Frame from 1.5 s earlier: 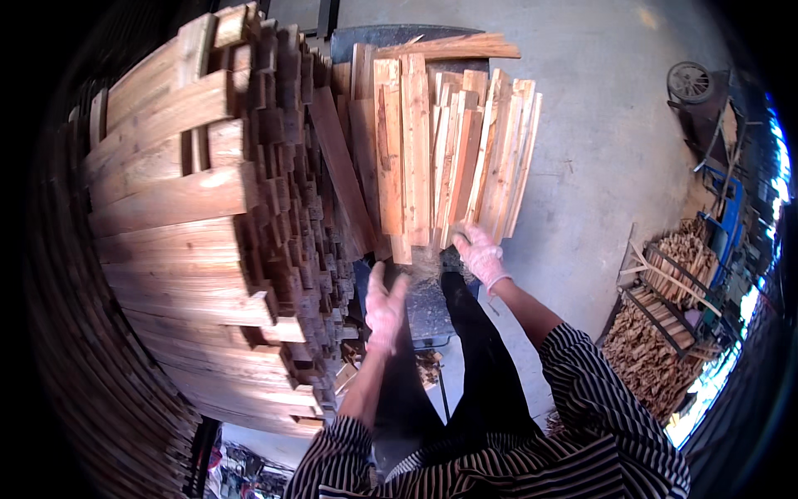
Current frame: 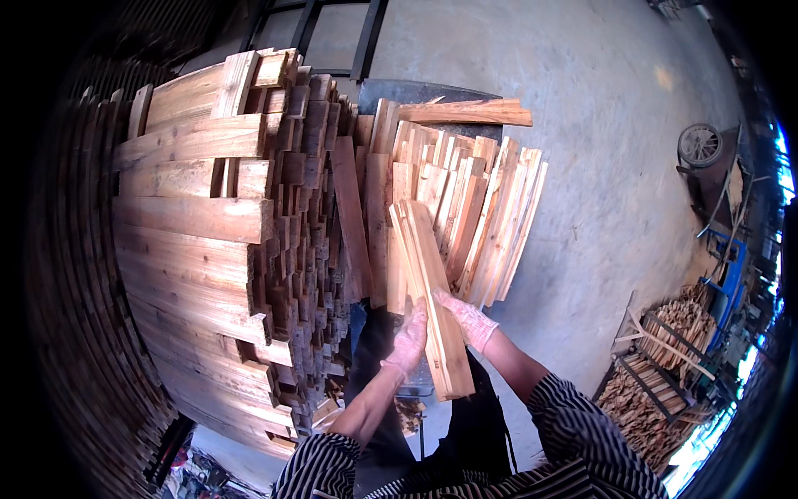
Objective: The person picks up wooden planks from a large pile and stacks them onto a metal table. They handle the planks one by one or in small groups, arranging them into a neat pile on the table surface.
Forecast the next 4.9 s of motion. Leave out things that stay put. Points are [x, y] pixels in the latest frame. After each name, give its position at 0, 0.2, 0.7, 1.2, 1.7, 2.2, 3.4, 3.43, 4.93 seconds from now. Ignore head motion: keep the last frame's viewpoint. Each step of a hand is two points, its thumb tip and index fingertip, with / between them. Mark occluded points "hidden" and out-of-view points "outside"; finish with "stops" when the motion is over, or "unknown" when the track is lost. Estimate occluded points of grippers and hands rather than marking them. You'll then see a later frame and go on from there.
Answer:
small bundle of pale planks: [431, 297] [441, 306] [181, 213] [163, 234] [177, 199] [179, 191] hidden hidden hidden
pair of pale wooden planks: hidden hidden hidden hidden hidden hidden [407, 239] [423, 251] [456, 265]
left hand: [419, 306]/[421, 308] [408, 297]/[424, 294] [189, 233]/[229, 191] [143, 225]/[175, 196] [146, 203]/[174, 179] [150, 194]/[169, 186] [325, 312]/[313, 269] [369, 327]/[357, 286] [412, 292]/[378, 285]
right hand: [440, 298]/[432, 300] [454, 319]/[444, 314] [273, 271]/[277, 182] [177, 122]/[174, 107] [148, 121]/[153, 91] [162, 119]/[161, 106] [396, 252]/[427, 227] [416, 257]/[441, 234] [448, 280]/[458, 254]

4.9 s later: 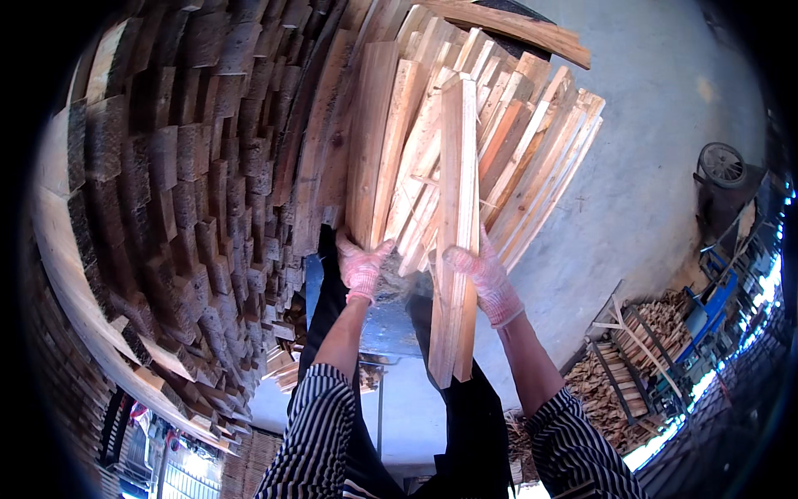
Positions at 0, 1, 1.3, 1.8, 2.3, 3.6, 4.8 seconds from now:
pair of pale wooden planks: [458, 225] [325, 383] hidden [54, 165] [90, 135] hidden hidden
pair of tan wooden planks: [380, 143] outside hidden [162, 407] [175, 411] [92, 324] hidden
left hand: [383, 246]/[337, 231] outside/[259, 354] [179, 491]/[148, 422] [210, 425]/[171, 408] [208, 428]/[176, 415] [119, 354]/[105, 350] [467, 241]/[419, 216]
right hand: [444, 251]/[461, 207] [325, 462]/[360, 326] unknown

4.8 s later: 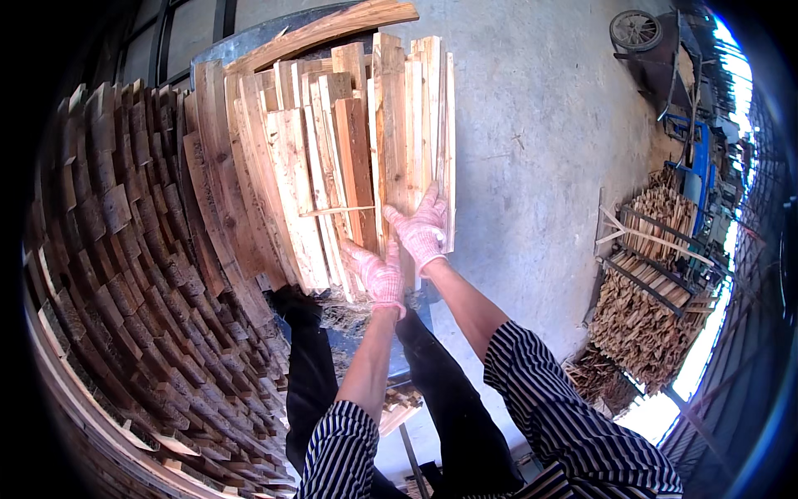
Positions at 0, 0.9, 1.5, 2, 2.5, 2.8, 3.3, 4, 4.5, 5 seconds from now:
short reddish plank: [355, 168] [368, 151] [345, 345] [298, 305] [159, 497] outside [163, 472] [168, 478] [180, 487] [193, 495]
long yellowish plank: hidden [351, 273] [413, 477] [381, 437] outside outside [224, 482] [198, 473] [214, 489] [228, 484]
long pale plank: [389, 143] [396, 179] [396, 393] [324, 413] hidden hidden hidden hidden hidden outside
long tan plank: [426, 137] [426, 175] [421, 367] [366, 362] hidden outside [113, 477] stops
brown bark-edged plank: hidden [405, 179] [403, 377] [349, 376] hidden outside outside stops
white-edged plank: hidden [415, 186] [419, 390] [370, 380] hidden outside outside stops
left hand: [399, 238]/[348, 236] [347, 232]/[345, 222] [399, 436]/[395, 412] [348, 370]/[348, 350] outside outside/[184, 494] [194, 476]/[197, 480] [195, 470]/[199, 475] [205, 489]/[205, 489] [212, 480]/[209, 481]
right hand: [393, 208]/[447, 183] [398, 201]/[414, 189] [414, 385]/[414, 342] [359, 361]/[353, 331] outside outside/[141, 470] [168, 476]/[132, 459] [169, 477]/[148, 454] [194, 483]/[173, 470] [196, 481]/[169, 471]

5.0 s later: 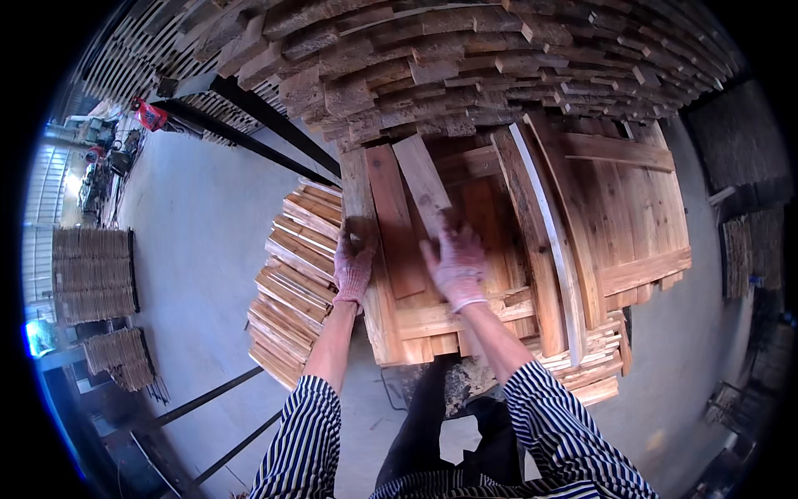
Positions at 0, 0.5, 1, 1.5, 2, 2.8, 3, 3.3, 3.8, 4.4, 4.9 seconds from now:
long yellowish plank: [367, 256] [354, 257] [357, 256] [351, 262] [361, 259] [364, 258] [346, 262] hidden hidden hidden hidden
long pale plank: [443, 237] [429, 259] stops
long tan plank: [574, 218] [574, 218] [582, 208] [460, 255] stops
brown bark-edged plank: [532, 240] [532, 240] [532, 240] [532, 240] [544, 234] [485, 251] stops
white-edged plank: [555, 237] [555, 237] [555, 237] [555, 237] [555, 237] [529, 222] [494, 234] [495, 246] stops
bundle of light planks: [575, 399] [575, 399] [575, 399] [575, 399] [575, 399] [575, 399] [575, 399] [575, 399] [575, 399] [575, 386] [600, 424]
left hand: [377, 236]/[353, 216] [366, 240]/[340, 218] [379, 230]/[373, 232] [374, 229]/[370, 233] [380, 228]/[375, 233] [385, 230]/[381, 234] [360, 233]/[365, 234] [415, 259]/[390, 230] [506, 408]/[508, 393] [504, 410]/[503, 400] [572, 420]/[561, 399]
right hand: [432, 247]/[451, 211] [446, 239]/[463, 202] [564, 221]/[586, 193] [490, 240]/[515, 209] [532, 247]/[557, 214] [529, 230]/[552, 204] [492, 219]/[519, 201] [467, 336]/[486, 306] [550, 416]/[549, 423] [554, 388]/[557, 405] [582, 437]/[580, 427]

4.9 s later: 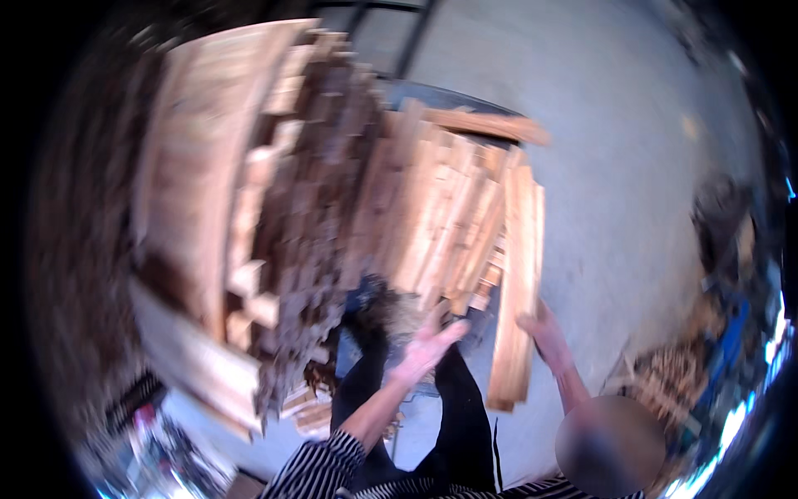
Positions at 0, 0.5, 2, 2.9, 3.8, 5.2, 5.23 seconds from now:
bundle of light planks: [519, 287] [204, 324] [144, 246] hidden hidden hidden hidden
bundle of mixed-length planks: hidden hidden hidden [463, 234] [485, 226] [460, 326] [461, 336]
wide golden planks: hidden hidden hidden hidden [504, 220] [475, 316] [477, 323]
left hand: [466, 325]/[447, 301] [184, 321]/[211, 290] [178, 265]/[164, 254] [342, 370]/[341, 339] [465, 276]/[437, 258] [431, 338]/[436, 339] [431, 345]/[436, 345]
right hand: [519, 318]/[522, 295] [292, 371]/[269, 306] [167, 270]/[165, 225] [410, 327]/[421, 317] [467, 269]/[497, 257] [468, 349]/[453, 345] [469, 357]/[454, 352]

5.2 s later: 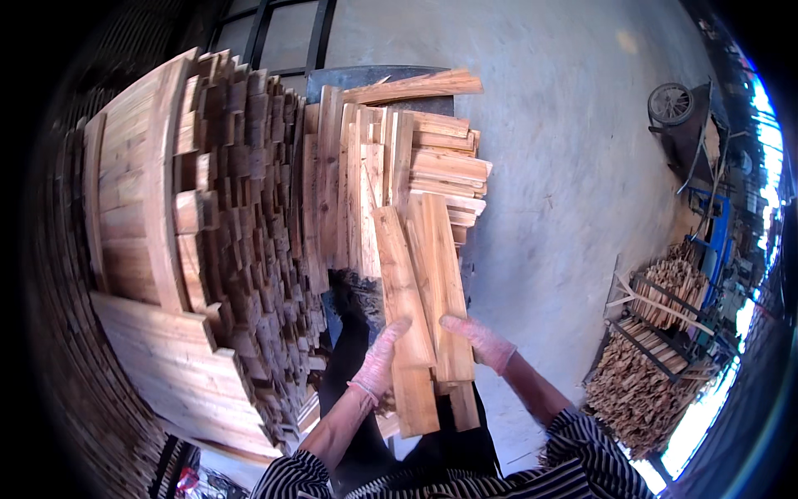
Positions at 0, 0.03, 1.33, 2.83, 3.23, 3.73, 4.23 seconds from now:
bundle of mixed-length planks: [424, 306] [426, 316] [155, 409] [152, 368] [142, 363] [139, 357] [121, 309]
wide golden planks: [443, 287] [446, 294] [145, 331] [110, 154] [111, 149] [115, 236] [98, 194]
left hand: [405, 323]/[413, 321] [406, 330]/[414, 328] [171, 404]/[172, 348] [163, 381]/[170, 356] [156, 378]/[164, 348] [153, 367]/[158, 341] [126, 305]/[140, 276]
right hand: [446, 322]/[432, 321] [450, 330]/[434, 328] [138, 344]/[152, 298] [120, 166]/[111, 141] [123, 233]/[116, 209] [112, 260]/[103, 226] [110, 202]/[103, 173]

